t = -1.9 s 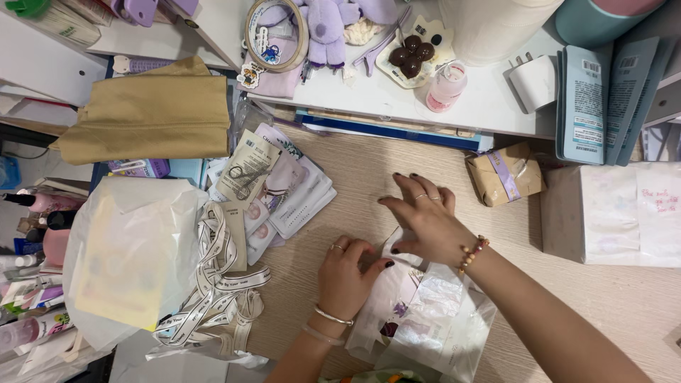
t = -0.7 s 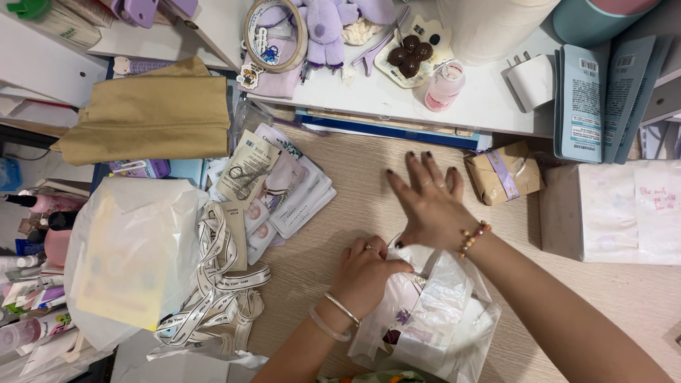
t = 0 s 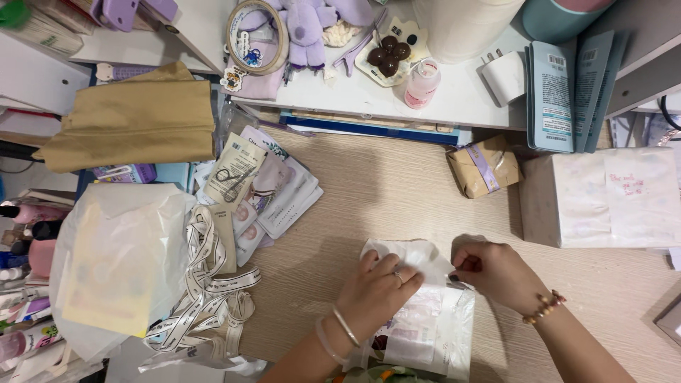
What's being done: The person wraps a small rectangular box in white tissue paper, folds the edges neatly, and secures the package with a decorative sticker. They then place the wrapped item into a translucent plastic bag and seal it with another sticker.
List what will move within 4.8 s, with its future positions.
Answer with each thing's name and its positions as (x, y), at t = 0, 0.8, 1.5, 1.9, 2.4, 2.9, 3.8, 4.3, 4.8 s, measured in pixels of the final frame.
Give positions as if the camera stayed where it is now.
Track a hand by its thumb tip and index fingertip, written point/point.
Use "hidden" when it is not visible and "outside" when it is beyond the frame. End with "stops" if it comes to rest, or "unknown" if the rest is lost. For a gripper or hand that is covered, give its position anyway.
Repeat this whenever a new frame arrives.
flat box wrapped in white tissue paper: (420, 311) (423, 315) (411, 315) (409, 314) (422, 301) (419, 309) (425, 331) (422, 338) (421, 338)
left hand: (402, 289)/(419, 277) (413, 288)/(430, 280) (368, 263)/(362, 257) (355, 265)/(358, 259) (369, 268)/(373, 263) (367, 268)/(369, 261) (384, 294)/(390, 281) (388, 307)/(395, 301) (372, 349)/(384, 303)
right hand: (455, 277)/(458, 267) (423, 233)/(437, 236) (456, 285)/(459, 271) (450, 284)/(453, 281) (467, 266)/(465, 263) (478, 291)/(463, 268) (461, 307)/(448, 282) (452, 319)/(444, 311) (454, 346)/(449, 322)

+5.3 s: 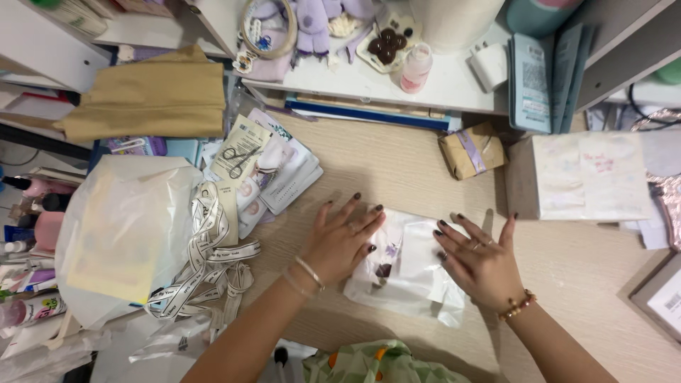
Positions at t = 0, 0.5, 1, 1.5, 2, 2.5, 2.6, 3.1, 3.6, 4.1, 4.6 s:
flat box wrapped in white tissue paper: (410, 266) (415, 255) (420, 255) (408, 253) (414, 248) (421, 254) (424, 254) (417, 251) (421, 255) (412, 255) (413, 287)
left hand: (372, 250)/(384, 217) (400, 277)/(408, 273) (388, 272)/(391, 256) (391, 298)/(381, 298) (394, 293)/(410, 279) (411, 216)/(407, 213) (406, 206)/(405, 203) (393, 239)/(404, 231) (418, 225)/(427, 220) (381, 197)/(379, 185) (378, 242)/(387, 235)
right hand: (444, 257)/(440, 242) (459, 208)/(453, 197) (439, 260)/(437, 239) (435, 274)/(419, 242) (438, 283)/(429, 273) (467, 233)/(460, 222) (484, 217)/(476, 205) (454, 247)/(436, 240) (438, 229)/(432, 219) (456, 222)/(453, 211) (446, 263)/(434, 246)

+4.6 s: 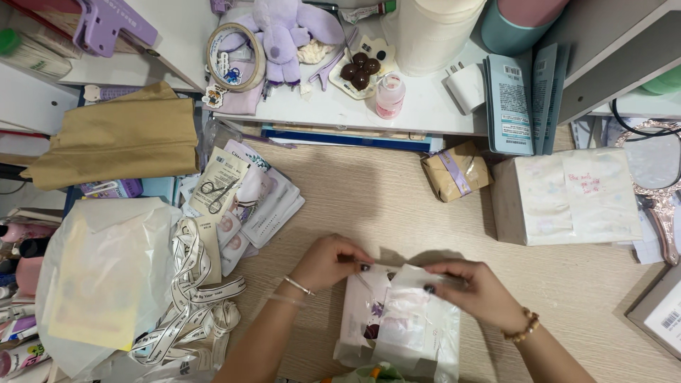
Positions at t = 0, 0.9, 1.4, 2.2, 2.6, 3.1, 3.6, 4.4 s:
flat box wrapped in white tissue paper: (401, 317) (400, 333) (403, 339) (409, 358) (409, 363) (412, 353) (446, 262) (454, 248)
left hand: (363, 270)/(372, 262) (373, 294)/(383, 283) (379, 310)/(380, 302) (384, 346)/(405, 324) (402, 351)/(390, 337) (410, 338)/(400, 321) (392, 276)/(389, 242) (333, 158)/(335, 151)
right hand: (434, 289)/(422, 271) (425, 284)/(430, 283) (421, 314)/(416, 296) (423, 320)/(418, 317) (421, 334)/(419, 337) (424, 339)/(434, 334) (490, 268)/(481, 285) (488, 290)/(502, 264)

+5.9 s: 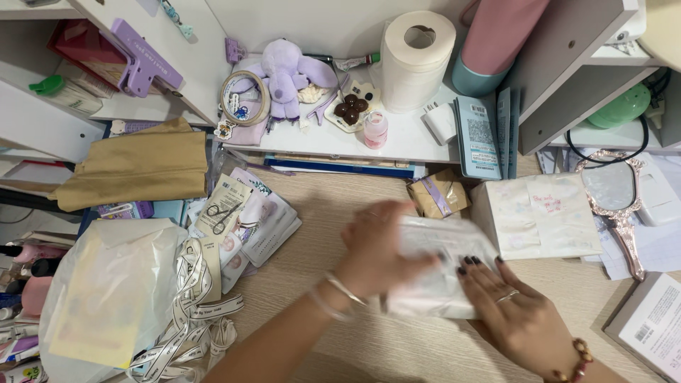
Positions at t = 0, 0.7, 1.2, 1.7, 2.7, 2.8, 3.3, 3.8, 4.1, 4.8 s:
flat box wrapped in white tissue paper: (438, 268) (404, 272) (397, 332) (400, 349) (400, 362) (398, 362) (393, 360) (393, 364) (392, 371) (385, 368)
left hand: (435, 258)/(407, 208) (364, 284)/(358, 274) (360, 316)/(357, 287) (352, 309)/(360, 312) (357, 338)/(361, 327) (356, 338)/(360, 326) (350, 335)/(353, 331) (359, 321)/(351, 295) (360, 345)/(363, 321) (381, 344)/(374, 343)
right hand: (471, 308)/(471, 273) (417, 307)/(406, 298) (453, 306)/(441, 302) (459, 325)/(447, 316) (460, 362)/(440, 337) (457, 355)/(438, 335) (455, 366)/(439, 338) (440, 337)/(452, 336) (438, 351)/(435, 339) (437, 376)/(429, 352)

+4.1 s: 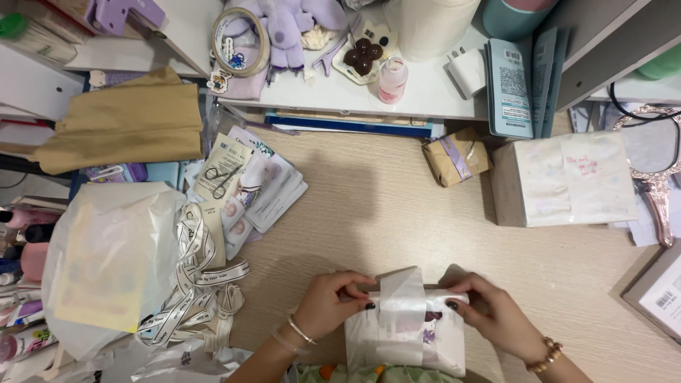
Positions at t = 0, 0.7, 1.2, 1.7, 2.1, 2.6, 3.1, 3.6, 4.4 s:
flat box wrapped in white tissue paper: (405, 328) (399, 325) (431, 257) (415, 246) (421, 240) (431, 315) (471, 313) (475, 293) (452, 258)
left hand: (373, 304)/(376, 280) (395, 305)/(388, 304) (398, 274)/(391, 272) (387, 258)/(384, 258) (382, 259)/(383, 245) (452, 304)/(437, 242) (445, 326)/(452, 239) (366, 103)/(366, 104) (492, 262)/(469, 265)
right hand: (453, 306)/(449, 295) (452, 331)/(444, 308) (426, 325)/(431, 328) (415, 328)/(401, 311) (508, 274)/(537, 238) (433, 295)/(418, 266) (479, 308)/(482, 296) (506, 283)/(513, 279) (488, 273)/(493, 265)

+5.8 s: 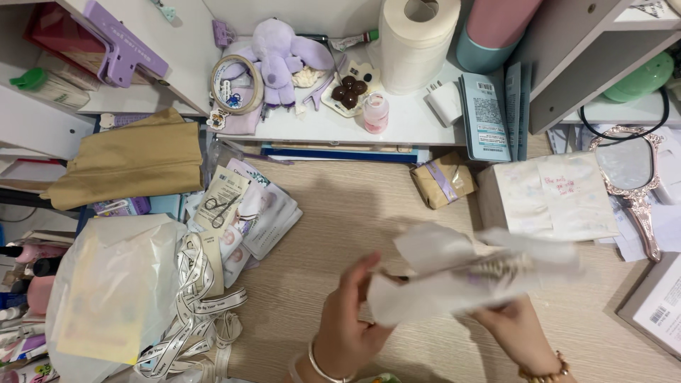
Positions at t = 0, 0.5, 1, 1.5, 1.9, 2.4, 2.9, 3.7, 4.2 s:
flat box wrapped in white tissue paper: (473, 277) (400, 264) (394, 244) (384, 235) (383, 236) (382, 233) (386, 241) (381, 237) (381, 233)
left hand: (405, 314)/(380, 259) (357, 286)/(346, 274) (350, 270)/(331, 263) (341, 263)/(342, 254) (341, 262)/(328, 255) (336, 259)/(327, 247) (348, 273)/(338, 255) (359, 264)/(356, 256) (352, 248)/(357, 250)
right hand: (473, 311)/(476, 292) (459, 297)/(468, 279) (448, 273)/(450, 265) (434, 260)/(427, 258) (436, 265)/(438, 252) (425, 262)/(426, 250) (431, 268)/(450, 239) (389, 251)/(390, 241) (398, 277)/(394, 278)

